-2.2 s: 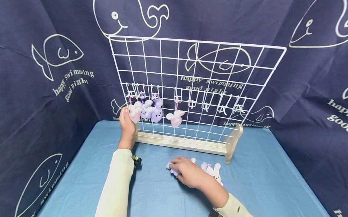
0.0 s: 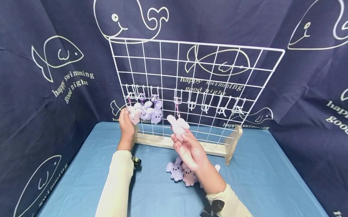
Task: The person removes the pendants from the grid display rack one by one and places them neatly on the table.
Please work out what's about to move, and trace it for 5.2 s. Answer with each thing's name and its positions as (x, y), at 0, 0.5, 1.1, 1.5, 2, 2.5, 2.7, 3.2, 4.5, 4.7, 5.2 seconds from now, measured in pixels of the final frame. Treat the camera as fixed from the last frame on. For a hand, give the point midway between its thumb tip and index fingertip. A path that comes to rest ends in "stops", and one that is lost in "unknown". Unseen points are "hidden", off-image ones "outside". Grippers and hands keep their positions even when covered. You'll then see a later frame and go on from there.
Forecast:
pink plush bunny pendant: (179, 128) (181, 130) (184, 135) (180, 141) (164, 153) (158, 168) (159, 170) (163, 174) stops
right hand: (186, 132) (187, 134) (188, 139) (180, 143) (165, 154) (162, 166) (164, 168) (168, 171) (164, 160) (166, 151) (166, 131)

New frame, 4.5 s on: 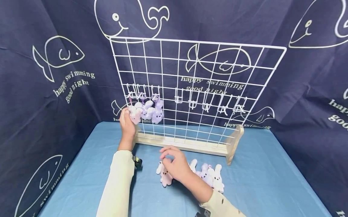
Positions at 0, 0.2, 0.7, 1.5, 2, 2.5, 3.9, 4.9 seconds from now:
purple plush bunny pendant: (158, 115) (158, 115) (158, 115) (157, 118) (158, 121) (158, 124) (162, 139) (154, 153)
right hand: (165, 159) (167, 150) (167, 131) (170, 126) (169, 128) (171, 132) (160, 139) (153, 152)

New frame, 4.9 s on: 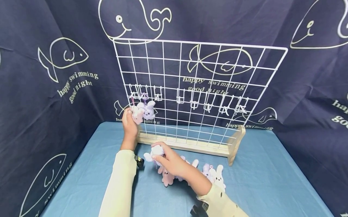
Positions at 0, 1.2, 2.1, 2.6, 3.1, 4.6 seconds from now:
purple plush bunny pendant: (156, 153) (152, 167) (155, 174) (156, 172) stops
right hand: (155, 152) (153, 166) (157, 177) (152, 160) (151, 145) (158, 126)

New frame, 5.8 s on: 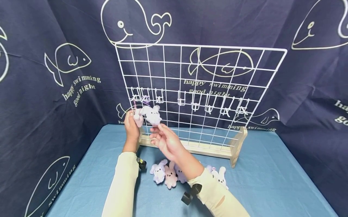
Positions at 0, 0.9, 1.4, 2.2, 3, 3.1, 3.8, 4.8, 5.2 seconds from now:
purple plush bunny pendant: (153, 116) (146, 116) (143, 122) (147, 127) (151, 135) (151, 136) (147, 151) (147, 164) (146, 173)
right hand: (159, 125) (146, 130) (149, 131) (153, 136) (153, 134) (153, 135) (148, 149) (146, 166) (147, 177)

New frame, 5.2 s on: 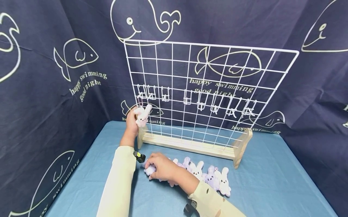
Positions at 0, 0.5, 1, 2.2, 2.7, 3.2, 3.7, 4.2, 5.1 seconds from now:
pale pink plush bunny pendant: (142, 118) (144, 118) (145, 119) (142, 121) (143, 118) (143, 119) (143, 120) (148, 128) (152, 142)
right hand: (150, 174) (150, 169) (156, 148) (148, 135) (145, 133) (145, 132) (146, 134) (151, 136) (155, 141)

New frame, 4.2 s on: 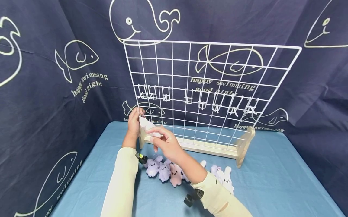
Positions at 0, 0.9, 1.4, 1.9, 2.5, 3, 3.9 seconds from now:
pale pink plush bunny pendant: (150, 128) (154, 142) (151, 147) (148, 154) (147, 158) (145, 161) (145, 159)
right hand: (152, 136) (157, 141) (152, 148) (151, 157) (151, 162) (151, 165) (168, 152)

